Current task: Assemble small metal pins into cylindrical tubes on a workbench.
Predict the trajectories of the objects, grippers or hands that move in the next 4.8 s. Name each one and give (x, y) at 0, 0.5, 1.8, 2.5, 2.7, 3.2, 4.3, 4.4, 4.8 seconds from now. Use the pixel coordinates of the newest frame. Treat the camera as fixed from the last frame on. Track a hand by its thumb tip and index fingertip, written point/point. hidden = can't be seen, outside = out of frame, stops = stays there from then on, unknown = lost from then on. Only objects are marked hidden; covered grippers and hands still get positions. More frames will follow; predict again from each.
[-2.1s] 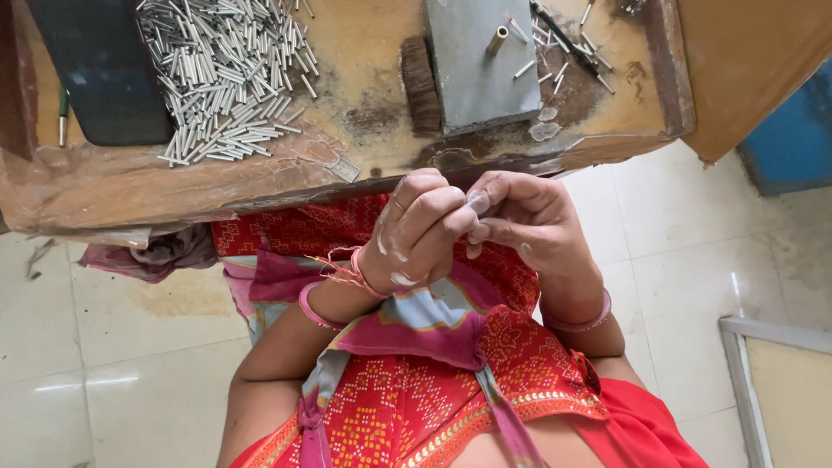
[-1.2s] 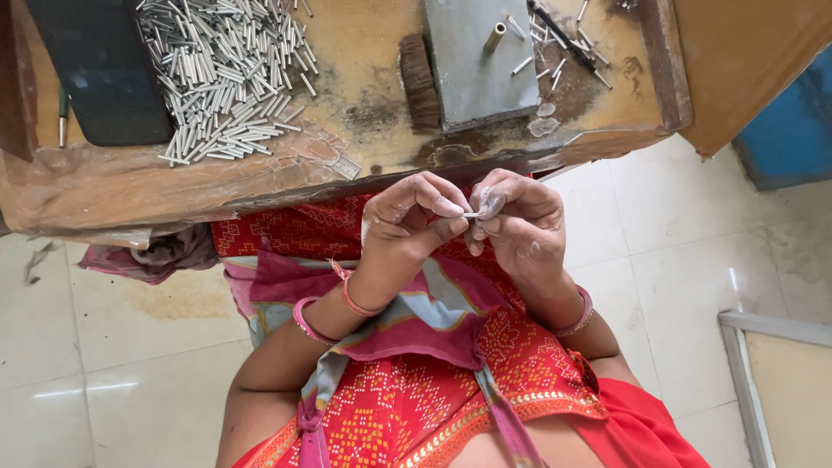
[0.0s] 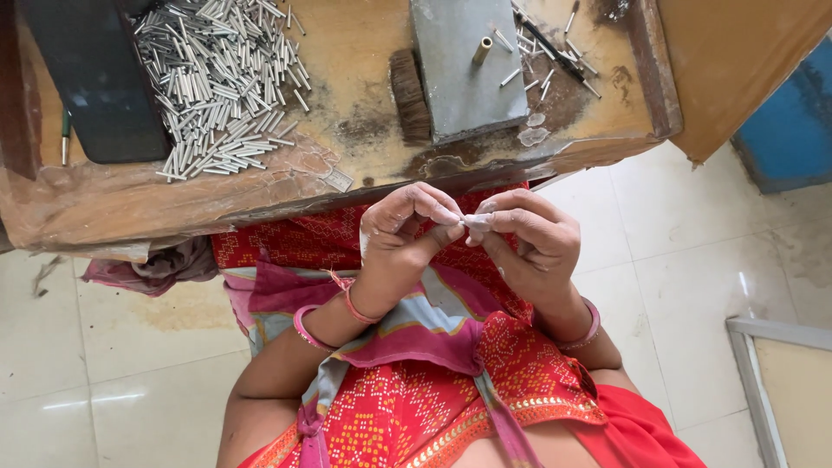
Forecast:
small silver metal tube: (463, 220) (465, 219) hidden hidden (475, 204) (474, 216) (476, 213) (474, 211) (476, 180)
left hand: (461, 231)/(450, 224) (463, 231)/(452, 225) (475, 211)/(467, 202) (473, 211)/(461, 204) (471, 214)/(460, 209) (465, 217)/(457, 223) (469, 214)/(452, 219) (468, 211)/(451, 217) (450, 197)/(441, 210)
right hand: (479, 227)/(477, 221) (476, 226)/(478, 220) (482, 208)/(485, 200) (482, 210)/(482, 199) (480, 210)/(478, 195) (477, 220)/(481, 195) (482, 213)/(487, 204) (477, 213)/(482, 205) (457, 202)/(464, 192)

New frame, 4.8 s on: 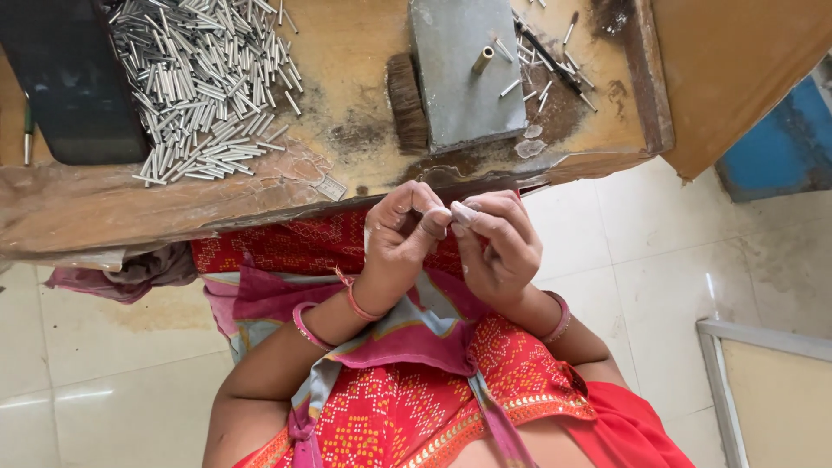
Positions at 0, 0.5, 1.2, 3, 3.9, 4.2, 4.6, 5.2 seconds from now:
small silver metal tube: (472, 195) (476, 153) hidden hidden hidden hidden hidden hidden
left hand: (447, 212)/(436, 224) (435, 203)/(414, 186) (410, 164)/(391, 119) (281, 431)/(301, 403) (390, 145)/(390, 120) (390, 142)/(387, 127) (410, 179)/(412, 155) (402, 178)/(398, 178)
right hand: (453, 217)/(461, 209) (493, 148)/(492, 150) (541, 117)/(549, 110) (624, 332)/(601, 316) (413, 142)/(407, 130) (430, 131)/(430, 121) (444, 179)/(437, 173) (417, 181)/(417, 172)

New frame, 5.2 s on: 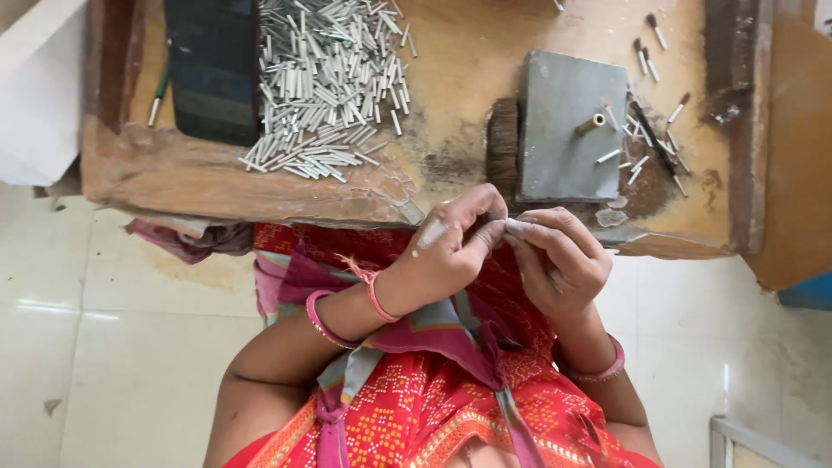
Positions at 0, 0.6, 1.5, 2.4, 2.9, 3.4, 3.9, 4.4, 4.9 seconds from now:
small silver metal tube: hidden hidden hidden (534, 242) (531, 245) (526, 243) (524, 246) (539, 260) (541, 262)
left hand: (498, 223)/(495, 222) (420, 197)/(446, 170) (519, 247)/(527, 225) (526, 248)/(516, 243) (523, 250)/(512, 244) (519, 249)/(511, 245) (513, 250)/(505, 240) (521, 254)/(516, 255) (528, 258)/(516, 257)
right hand: (513, 230)/(519, 223) (515, 224)/(522, 219) (544, 233)/(537, 225) (554, 250)/(559, 242) (550, 254)/(555, 247) (545, 251)/(549, 245) (526, 249)/(538, 229) (531, 262)/(548, 240) (535, 264)/(550, 256)

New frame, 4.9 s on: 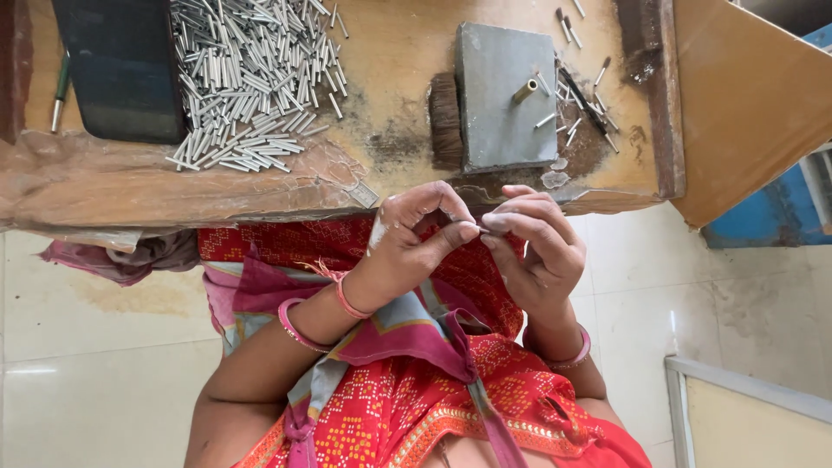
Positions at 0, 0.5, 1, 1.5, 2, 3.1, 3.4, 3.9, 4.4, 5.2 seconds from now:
left hand: (472, 228)/(461, 228) (475, 231)/(463, 240) (475, 232)/(460, 231) (476, 231)/(462, 232) (471, 220)/(463, 223) (408, 90)/(396, 76) (432, 107)/(423, 80) (415, 51)/(432, 58) (410, 135)/(419, 108) (424, 135)/(426, 124)
right hand: (480, 233)/(492, 222) (488, 232)/(499, 226) (486, 232)/(495, 228) (492, 231)/(497, 227) (483, 230)/(485, 213) (470, 187)/(473, 183) (542, 117)/(554, 105) (445, 129)/(441, 116) (438, 133)/(437, 121) (457, 210)/(457, 199)

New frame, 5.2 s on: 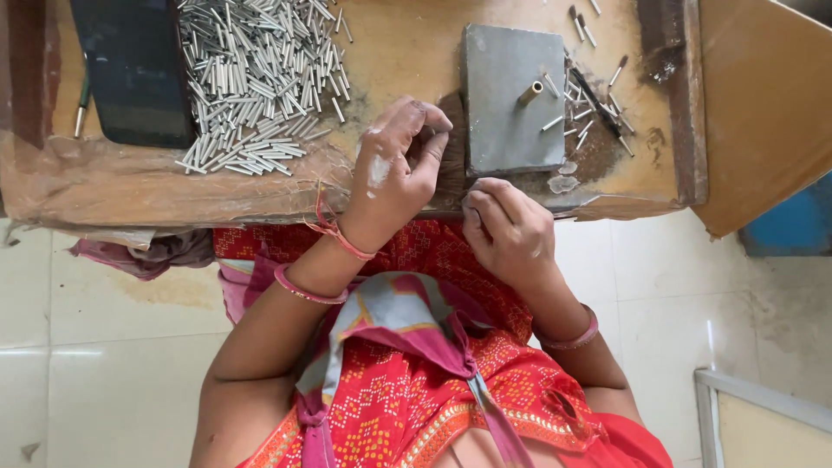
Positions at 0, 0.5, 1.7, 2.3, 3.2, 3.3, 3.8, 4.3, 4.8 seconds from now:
left hand: (439, 136)/(441, 126) (443, 152)/(446, 148) (332, 127)/(344, 114) (374, 145)/(387, 118) (469, 230)/(484, 205) (475, 229)/(487, 208) (474, 222)/(466, 217) (481, 228)/(469, 225) (477, 230)/(469, 227)
right hand: (471, 209)/(472, 199) (475, 211)/(478, 204) (490, 198)/(493, 193) (489, 187)/(493, 183) (498, 212)/(495, 206) (502, 223)/(493, 206) (516, 227)/(519, 218) (508, 225)/(509, 216) (497, 227)/(499, 218)

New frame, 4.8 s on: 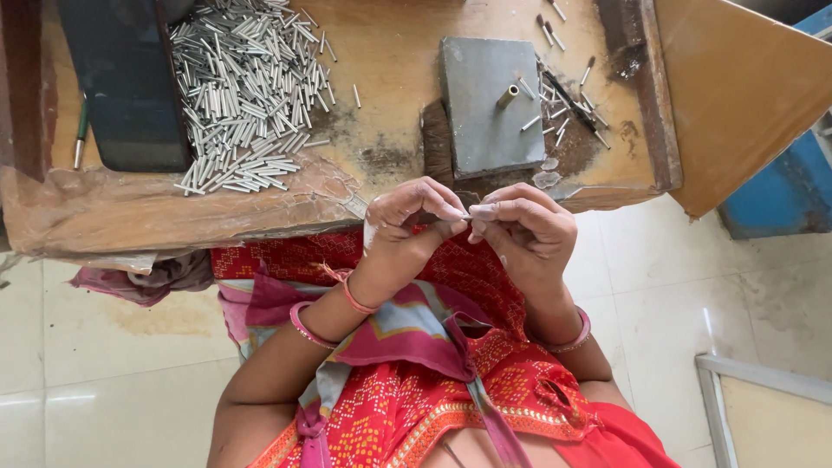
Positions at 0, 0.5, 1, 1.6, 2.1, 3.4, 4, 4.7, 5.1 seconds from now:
small silver metal tube: (468, 217) (472, 218) (479, 220) (472, 219) (452, 205) (472, 226) (485, 232) stops
left hand: (460, 224)/(452, 221) (465, 221)/(457, 220) (468, 217)/(453, 222) (462, 223)/(454, 220) (441, 210)/(430, 207) (469, 226)/(449, 226) (479, 236)/(457, 239) (474, 231)/(462, 232) (480, 230)/(468, 231)
right hand: (479, 220)/(480, 211) (482, 218)/(482, 205) (483, 219)/(488, 209) (476, 219)/(483, 206) (478, 221)/(491, 197) (479, 226)/(487, 221) (478, 238)/(488, 234) (474, 237)/(479, 224) (478, 237)/(485, 220)

